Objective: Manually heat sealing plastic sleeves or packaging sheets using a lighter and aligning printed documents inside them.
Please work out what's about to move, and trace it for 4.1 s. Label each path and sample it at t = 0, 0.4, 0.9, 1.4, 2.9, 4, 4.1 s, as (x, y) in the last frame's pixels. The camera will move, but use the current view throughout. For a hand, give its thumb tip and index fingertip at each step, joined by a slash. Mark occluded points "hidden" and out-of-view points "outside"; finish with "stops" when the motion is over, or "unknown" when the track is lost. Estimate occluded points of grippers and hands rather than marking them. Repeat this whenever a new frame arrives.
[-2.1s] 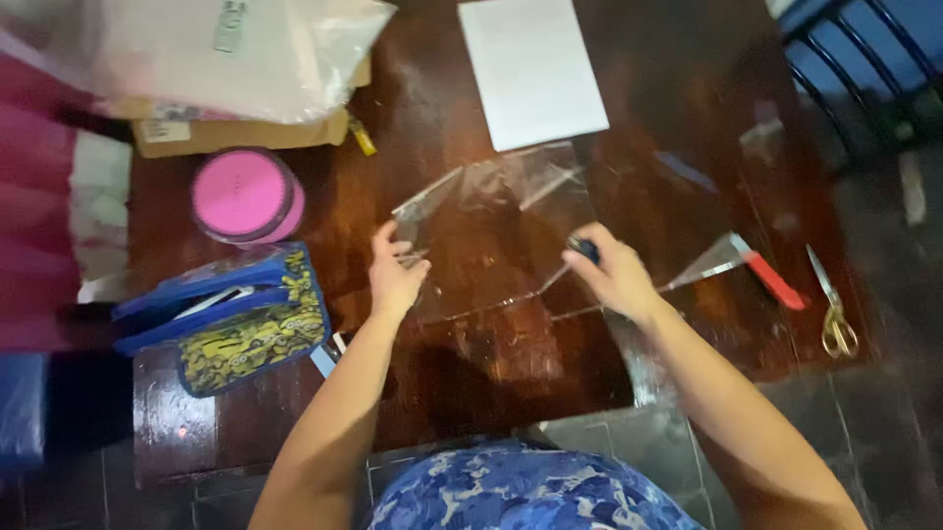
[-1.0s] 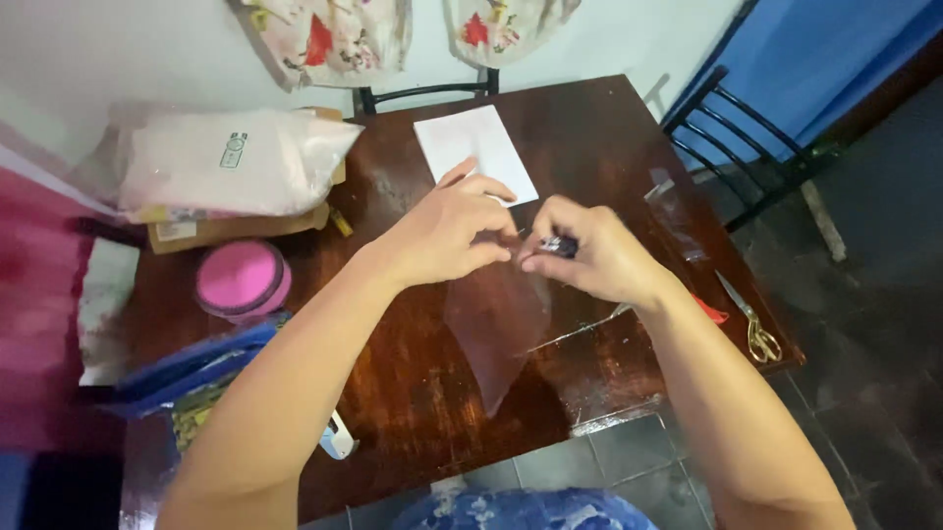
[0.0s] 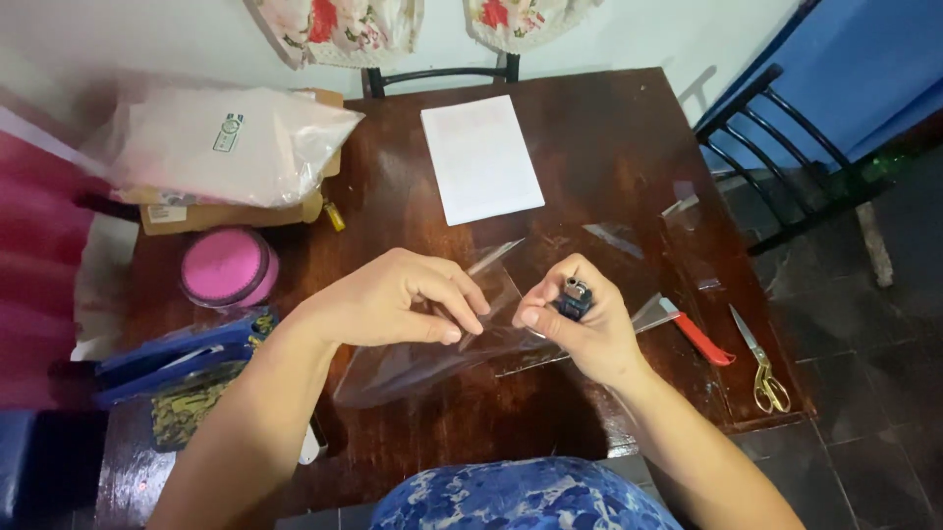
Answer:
blue lighter: (575, 297) (567, 334) (564, 306) (523, 245) (514, 260) (541, 272) (532, 271)
clear plastic sleeve: (442, 342) (460, 326) (477, 344) (465, 343) (452, 355) (415, 270) (405, 253)
left hand: (450, 341)/(474, 331) (452, 326)/(467, 312) (451, 328)/(469, 312) (446, 333)/(471, 314) (444, 344)/(471, 324) (413, 220)/(456, 183) (417, 211)/(462, 174)
right hand: (529, 312)/(551, 296) (520, 363)/(525, 325) (549, 318)/(539, 308) (522, 223)/(513, 256) (529, 237)/(503, 274) (501, 275)/(507, 273) (495, 279)/(503, 275)

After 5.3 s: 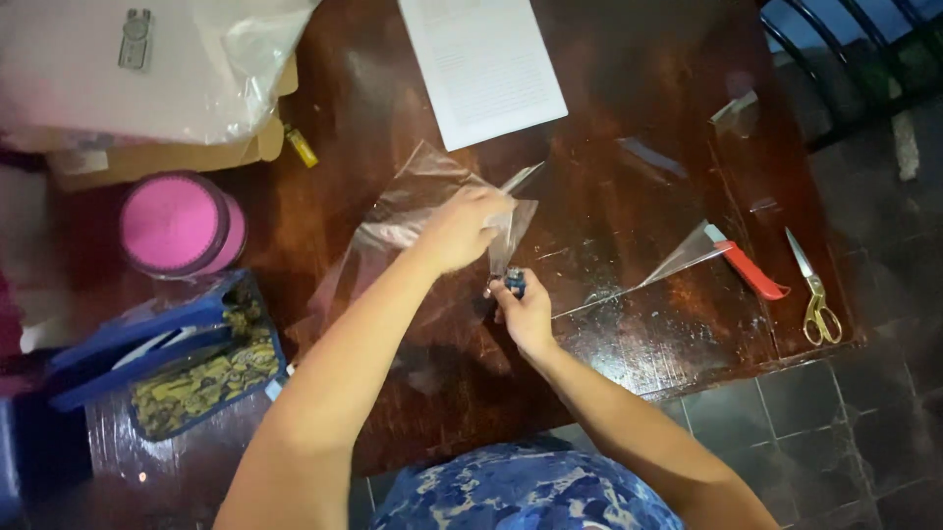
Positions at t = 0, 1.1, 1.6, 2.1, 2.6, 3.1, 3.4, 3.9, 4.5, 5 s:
blue lighter: (514, 283) (563, 271) (559, 254) (544, 250) (547, 248) (547, 246) (549, 241) (370, 159) (321, 128) (321, 128)
clear plastic sleeve: (420, 243) (466, 287) (470, 281) (471, 281) (469, 280) (468, 283) (467, 282) (490, 298) (478, 309) (484, 298)
left hand: (492, 228)/(511, 204) (547, 215)/(543, 218) (548, 207)/(545, 208) (545, 204)/(544, 202) (544, 206)/(543, 203) (543, 205)/(542, 202) (540, 204)/(540, 200) (548, 226)/(548, 225) (558, 236)/(560, 235) (537, 220)/(540, 215)
right hand: (494, 282)/(500, 285) (568, 256)/(561, 280) (566, 233)/(554, 263) (558, 239)/(545, 255) (560, 238)/(555, 256) (558, 232)/(546, 249) (565, 222)/(547, 251) (385, 170)/(383, 150) (297, 148)/(305, 129) (571, 245)/(550, 262)

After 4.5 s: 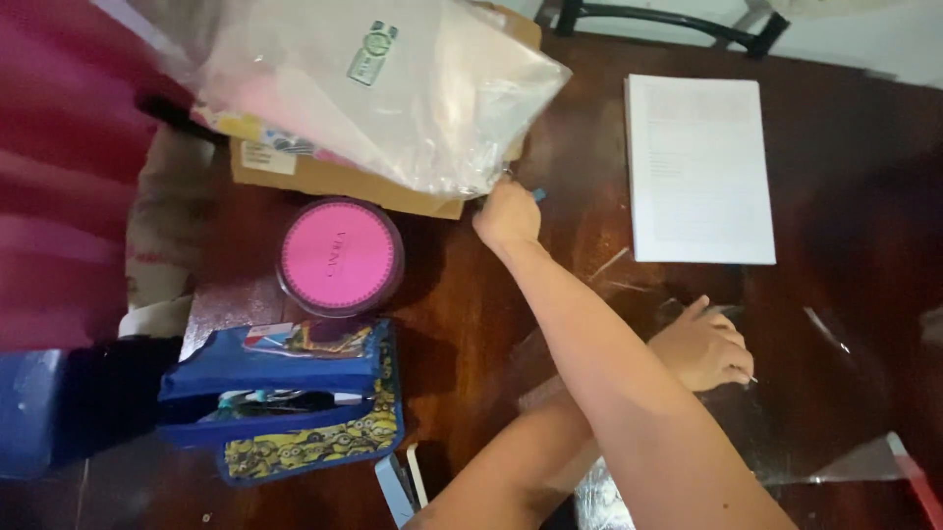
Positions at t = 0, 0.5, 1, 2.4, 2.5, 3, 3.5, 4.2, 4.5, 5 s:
yellow lighter: hidden hidden (691, 388) (684, 415) (680, 423) (680, 424) (681, 430) (663, 463) (640, 476) (632, 494)
clear plastic sleeve: (619, 427) (640, 427) (637, 414) (644, 415) (636, 414) (629, 418) (640, 416) (635, 417) (635, 414) (625, 406)
left hand: (745, 384)/(741, 380) (731, 364)/(732, 356) (722, 356)/(714, 346) (741, 356)/(731, 348) (737, 351)/(730, 341) (738, 349)/(730, 340) (743, 350)/(732, 342) (745, 343)/(737, 335) (750, 348)/(741, 340) (731, 332)/(730, 322)
right hand: (480, 210)/(492, 192) (797, 428)/(757, 433) (721, 386)/(689, 388) (712, 431)/(695, 426) (707, 434)/(689, 431) (706, 436)/(691, 431) (706, 441)/(690, 433) (686, 478)/(674, 466) (658, 496)/(649, 485) (650, 509)/(642, 496)

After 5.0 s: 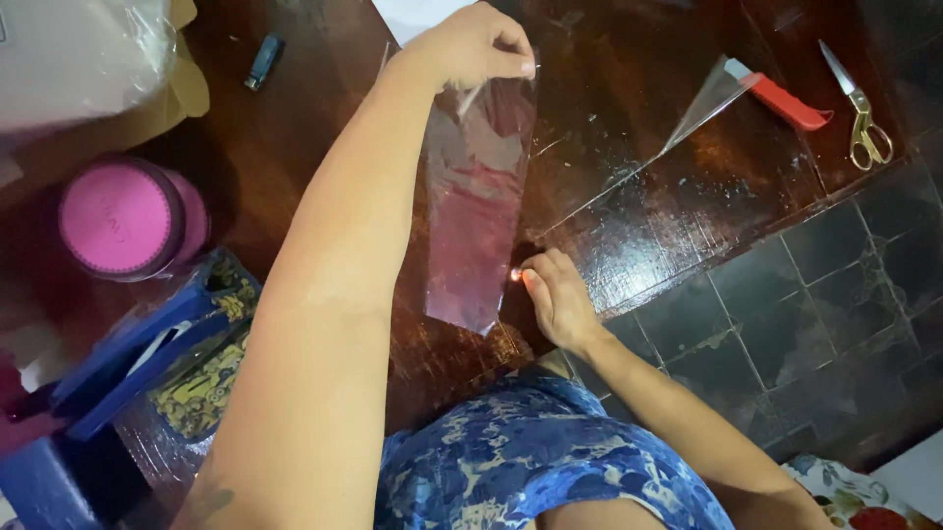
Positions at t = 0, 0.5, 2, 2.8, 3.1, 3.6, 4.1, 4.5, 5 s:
yellow lighter: (520, 275) (503, 311) (517, 99) (569, 129) (571, 132) (586, 129) (593, 128) (579, 118) (577, 144)
clear plastic sleeve: (476, 203) (468, 192) (429, 252) (441, 243) (460, 231) (482, 238) (493, 210) (487, 211) (484, 211)
left hand: (524, 74)/(524, 66) (520, 58)/(518, 66) (334, 257)/(335, 279) (419, 133)/(411, 119) (443, 131)/(440, 120) (542, 132)/(549, 121) (540, 106)/(536, 105) stops
right hand: (529, 276)/(524, 271) (510, 316)/(511, 308) (528, 131)/(454, 39) (556, 150)/(563, 131) (559, 145)/(569, 128) (563, 145)/(575, 129) (600, 105)/(585, 143) (594, 96)/(570, 122) (591, 129)/(572, 148)

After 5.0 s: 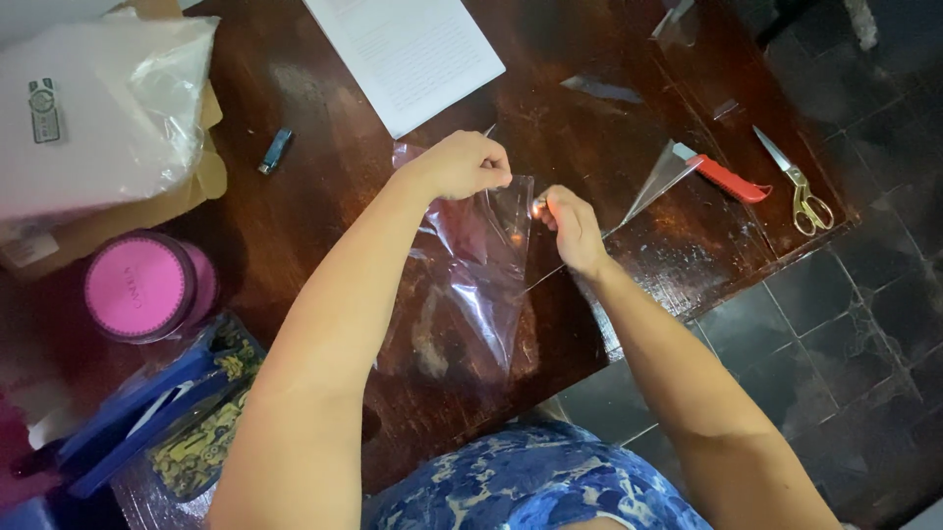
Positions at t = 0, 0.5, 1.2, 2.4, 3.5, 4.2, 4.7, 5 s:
yellow lighter: (544, 211) (541, 206) (538, 205) (538, 290) (536, 293) (536, 320) (526, 346) (529, 355)
clear plastic sleeve: (464, 272) (465, 270) (460, 269) (461, 267) (465, 262) (462, 254) stops
left hand: (505, 182)/(500, 177) (505, 180)/(502, 175) (502, 172)/(498, 170) (500, 162)/(495, 165) (500, 158)/(495, 159) (498, 154)/(495, 154) stops
right hand: (555, 197)/(540, 213) (551, 198)/(538, 211) (549, 201)/(533, 209) (550, 282)/(546, 288) (547, 288)/(543, 291) (547, 319)/(543, 314) (533, 350)/(533, 346) (536, 355)/(538, 346)

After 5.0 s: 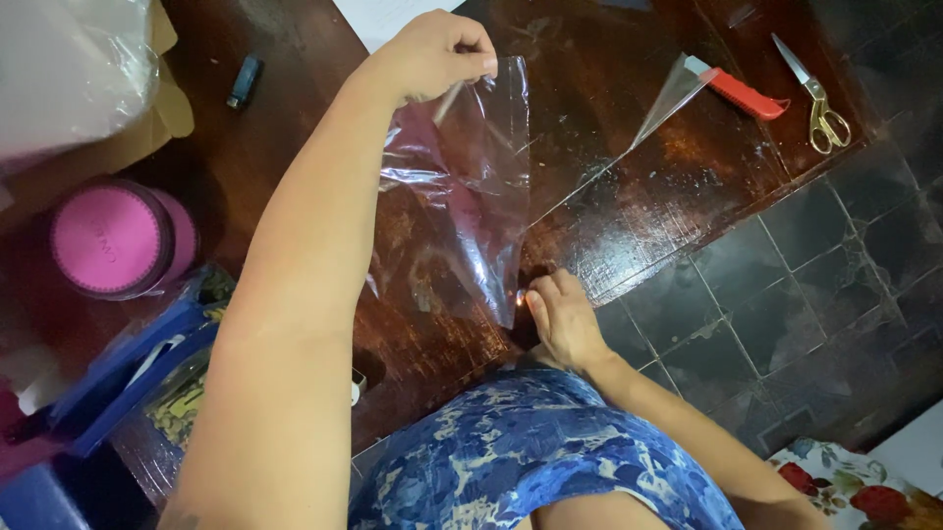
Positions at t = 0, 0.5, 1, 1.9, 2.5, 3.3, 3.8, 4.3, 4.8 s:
yellow lighter: (525, 297) (525, 310) (529, 331) (607, 197) (670, 27) (686, 70) (646, 162) (659, 181) (572, 296)
clear plastic sleeve: (454, 191) (455, 186) (452, 176) (397, 126) (461, 133) outside outside stops
clear plastic sleeve: (592, 85) (592, 85) (592, 85) (592, 85) (592, 85) (592, 85) (592, 85) (574, 120) (473, 226)
left hand: (490, 69)/(486, 73) (488, 64)/(482, 69) (487, 55)/(482, 63) outside (283, 24)/(295, 29) outside outside (463, 129)/(443, 115) (381, 153)/(378, 140)
right hand: (531, 297)/(533, 288) (528, 314)/(536, 303) (531, 340)/(539, 320) (572, 228)/(566, 219) (623, 53)/(631, 29) (659, 88)/(656, 60) (657, 150)/(640, 133) (671, 179)/(653, 154) (582, 296)/(571, 270)

